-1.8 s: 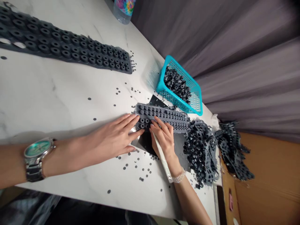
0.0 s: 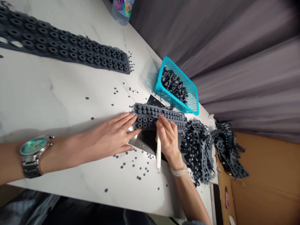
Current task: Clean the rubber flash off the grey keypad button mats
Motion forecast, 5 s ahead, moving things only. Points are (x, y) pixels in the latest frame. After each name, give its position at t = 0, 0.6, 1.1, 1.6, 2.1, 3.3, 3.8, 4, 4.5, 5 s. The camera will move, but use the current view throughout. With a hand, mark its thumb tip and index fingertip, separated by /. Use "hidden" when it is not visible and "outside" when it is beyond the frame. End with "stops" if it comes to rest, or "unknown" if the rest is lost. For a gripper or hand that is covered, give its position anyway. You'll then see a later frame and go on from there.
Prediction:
white pen-shaped tool: (159, 150) (173, 144) (168, 153) (165, 146) (166, 154) (163, 154) (175, 151) (172, 152) (171, 139) (175, 150)
left hand: (132, 144)/(140, 126) (144, 144)/(150, 136) (153, 152)/(156, 137) (154, 155)/(158, 137) (153, 155)/(157, 138) (154, 159)/(157, 137) stops
right hand: (161, 126)/(156, 122) (165, 126)/(164, 122) (159, 131)/(156, 130) (165, 128)/(160, 125) (158, 132)/(154, 130) (158, 131)/(153, 128) (165, 129)/(162, 129) (162, 131)/(158, 131) (171, 123)/(166, 120) (164, 130)/(162, 129)

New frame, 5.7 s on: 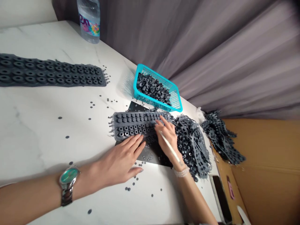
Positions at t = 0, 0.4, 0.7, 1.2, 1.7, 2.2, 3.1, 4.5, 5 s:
white pen-shaped tool: (170, 147) (163, 153) (158, 153) (168, 148) (160, 151) (169, 148) (178, 136) (173, 145) (169, 145)
right hand: (158, 128)/(154, 128) (151, 134)/(147, 134) (151, 133)/(145, 130) (155, 131)/(152, 131) (154, 132)/(149, 130) (158, 131)/(155, 131) (171, 124)/(168, 122) (162, 130)/(160, 129) (162, 130)/(158, 130)

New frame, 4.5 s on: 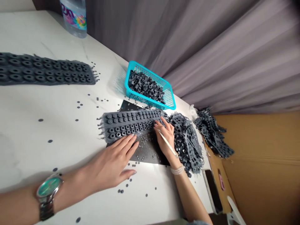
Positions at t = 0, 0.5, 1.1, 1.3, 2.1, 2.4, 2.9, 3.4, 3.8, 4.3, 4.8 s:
white pen-shaped tool: (167, 142) (163, 143) (178, 137) (177, 136) (161, 153) (159, 154) (158, 154) (168, 144) (163, 153) (170, 140) (165, 151)
grey rubber keypad mat: (135, 124) (134, 124) (135, 122) (137, 120) (122, 125) stops
left hand: (136, 169)/(138, 142) (136, 168)/(138, 142) (123, 142)/(132, 133) (112, 134)/(130, 125) (148, 157)/(151, 143) stops
right hand: (156, 128)/(153, 128) (155, 129)/(152, 128) (172, 123)/(168, 121) (174, 125)/(170, 121) (153, 135)/(150, 134) (150, 135)/(147, 134) (150, 136)/(146, 135) (163, 127)/(159, 126) (153, 134)/(151, 134) (166, 127)/(162, 126) (155, 134)/(153, 133)

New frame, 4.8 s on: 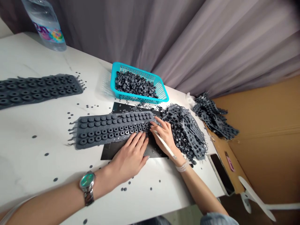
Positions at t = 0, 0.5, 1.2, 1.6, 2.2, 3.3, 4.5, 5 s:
white pen-shaped tool: (165, 144) (169, 135) (162, 145) (171, 135) (160, 136) (162, 135) (163, 129) (158, 130)
right hand: (153, 129)/(150, 130) (163, 122)/(159, 122) (158, 129)/(153, 128) (161, 122)/(158, 122) (155, 123)/(150, 123) (151, 123)/(148, 123) (158, 118)/(153, 118) (146, 120)/(143, 119)

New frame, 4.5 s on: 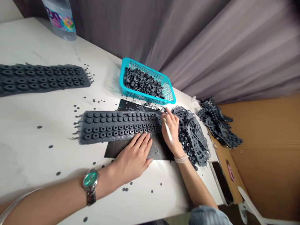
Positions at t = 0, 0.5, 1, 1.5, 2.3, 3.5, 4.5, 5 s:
white pen-shaped tool: (168, 131) (162, 132) (166, 125) (161, 133) (162, 138) (159, 138) (160, 139) (163, 138)
right hand: (164, 119)/(158, 118) (151, 120)/(148, 118) (160, 115)/(156, 113) (148, 120)/(146, 119) (149, 125)/(146, 124) stops

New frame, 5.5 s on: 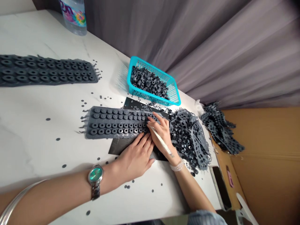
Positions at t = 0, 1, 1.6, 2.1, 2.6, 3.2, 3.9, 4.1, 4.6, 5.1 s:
white pen-shaped tool: (162, 141) (162, 133) (164, 132) (167, 128) (160, 133) (164, 126) (158, 140) (165, 131) (157, 133) (152, 138)
right hand: (150, 125)/(147, 125) (150, 120)/(146, 120) (151, 119)/(149, 119) (158, 114)/(154, 115) (146, 120)/(143, 120) (157, 114)/(152, 113) (148, 126)/(143, 125) (159, 118)/(154, 116) (143, 119)/(139, 120) (143, 121)/(138, 121)

